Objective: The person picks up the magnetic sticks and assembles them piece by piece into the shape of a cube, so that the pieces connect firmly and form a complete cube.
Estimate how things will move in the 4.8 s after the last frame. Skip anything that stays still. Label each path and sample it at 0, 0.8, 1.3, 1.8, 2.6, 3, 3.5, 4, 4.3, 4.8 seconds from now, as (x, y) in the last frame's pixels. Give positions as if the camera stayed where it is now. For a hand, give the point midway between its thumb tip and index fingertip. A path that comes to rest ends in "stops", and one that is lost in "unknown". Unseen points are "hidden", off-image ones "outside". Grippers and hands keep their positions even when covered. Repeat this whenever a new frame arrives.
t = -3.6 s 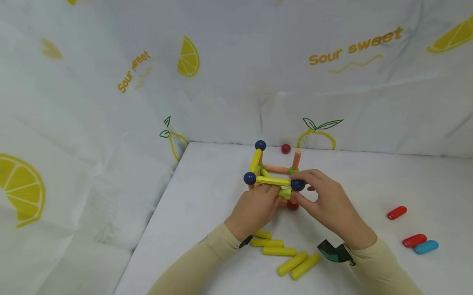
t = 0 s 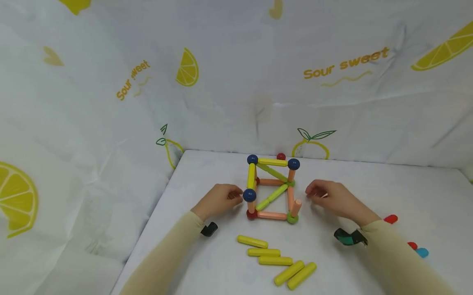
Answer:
red magnetic ball: (281, 157) (281, 157) (286, 157) (314, 170) (309, 198) (307, 198) (299, 199) (297, 196) stops
long yellow magnetic stick: (252, 242) (251, 238) (253, 239) (264, 236) (285, 200) (284, 199) (277, 198) stops
left hand: (249, 199) (256, 242) (261, 246) (271, 240) (289, 203) (289, 201) (282, 200) (281, 198) (281, 198) (287, 205)
right hand: (313, 197) (289, 155) (293, 162) (318, 173) (313, 202) (310, 202) (304, 202) (301, 199) (301, 199) (312, 198)

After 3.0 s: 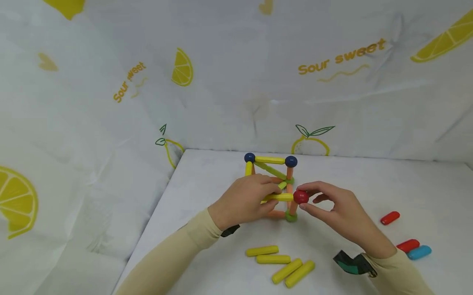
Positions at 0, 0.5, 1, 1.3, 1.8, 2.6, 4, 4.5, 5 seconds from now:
red magnetic ball: (301, 197) (293, 197) (292, 195) stops
long yellow magnetic stick: (279, 197) (272, 196) (271, 195) (272, 194) (272, 195) (268, 193) stops
long yellow magnetic stick: (262, 251) (262, 251) (262, 251) (262, 251) (262, 251) (267, 253) (276, 225) (275, 215) (272, 211)
short red magnetic stick: (390, 217) (390, 217) (390, 217) (390, 217) (390, 217) (390, 218) (302, 227) (292, 218) (285, 213)
left hand: (284, 200) (277, 198) (276, 196) (276, 196) (282, 204) (273, 254) (286, 227) (279, 218) (276, 214)
right hand: (304, 200) (299, 200) (297, 197) (297, 197) (308, 196) (394, 221) (302, 231) (299, 223) (296, 217)

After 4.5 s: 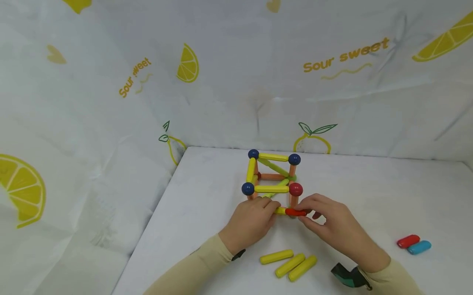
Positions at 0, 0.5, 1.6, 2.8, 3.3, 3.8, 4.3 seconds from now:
long yellow magnetic stick: (279, 211) (275, 207) hidden hidden hidden hidden (263, 202)
short red magnetic stick: (296, 212) (290, 208) (285, 200) (281, 197) stops
left hand: (282, 214) (279, 210) (284, 207) (279, 203) (279, 201) (277, 207) (252, 208)
right hand: (303, 218) (299, 212) (296, 197) (295, 198) (295, 195) (297, 191) (303, 173)

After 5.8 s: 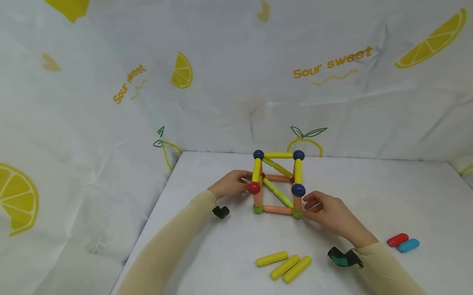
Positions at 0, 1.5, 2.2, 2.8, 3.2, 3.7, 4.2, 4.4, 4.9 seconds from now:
long yellow magnetic stick: (271, 259) (275, 241) (284, 198) (284, 190) (284, 190) (278, 189) stops
long yellow magnetic stick: (285, 267) (285, 267) (285, 267) (285, 267) (285, 267) (285, 267) (285, 267) (285, 268) (284, 256)
left hand: (259, 182) (283, 245) (296, 206) (288, 190) (289, 189) (280, 218) (296, 262) (297, 266) (291, 261)
right hand: (310, 207) (303, 193) (306, 193) (306, 193) (306, 193) (314, 191) (400, 231) (414, 247) (412, 258)

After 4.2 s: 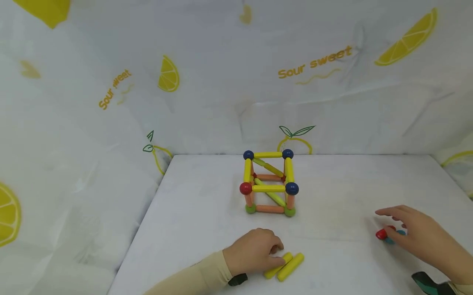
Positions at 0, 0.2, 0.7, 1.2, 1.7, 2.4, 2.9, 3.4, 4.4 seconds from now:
long yellow magnetic stick: (279, 265) (279, 266) (277, 254) (268, 227) (259, 217) (265, 213) (269, 208) (269, 204) hidden
short blue magnetic stick: (395, 237) (396, 237) (392, 241) (328, 221) (283, 213) (281, 213) (281, 206) (280, 202) (280, 199)
left hand: (289, 260) (290, 263) (284, 258) (277, 231) (275, 216) (273, 216) (274, 212) (274, 208) (281, 205)
right hand: (387, 223) (401, 238) (399, 249) (336, 225) (291, 219) (289, 219) (294, 210) (295, 208) (292, 193)

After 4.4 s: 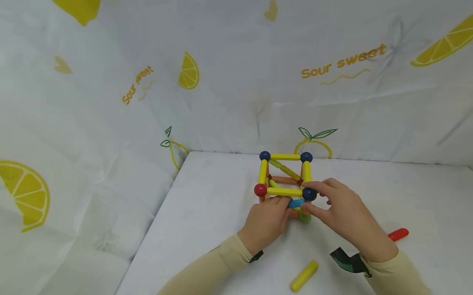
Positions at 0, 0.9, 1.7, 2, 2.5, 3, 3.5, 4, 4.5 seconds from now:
long yellow magnetic stick: (305, 276) (305, 276) (305, 276) (305, 276) (308, 272) (300, 263) (288, 237) (281, 225) (282, 223)
short red magnetic stick: (398, 234) (398, 234) (398, 234) (398, 234) (398, 234) (394, 234) (388, 230) (336, 222) (306, 225)
left hand: (297, 209) (296, 208) (293, 207) (294, 216) (314, 285) (302, 268) (291, 241) (287, 228) (289, 225)
right hand: (309, 198) (310, 196) (308, 195) (317, 193) (392, 228) (393, 238) (390, 234) (339, 228) (307, 231)

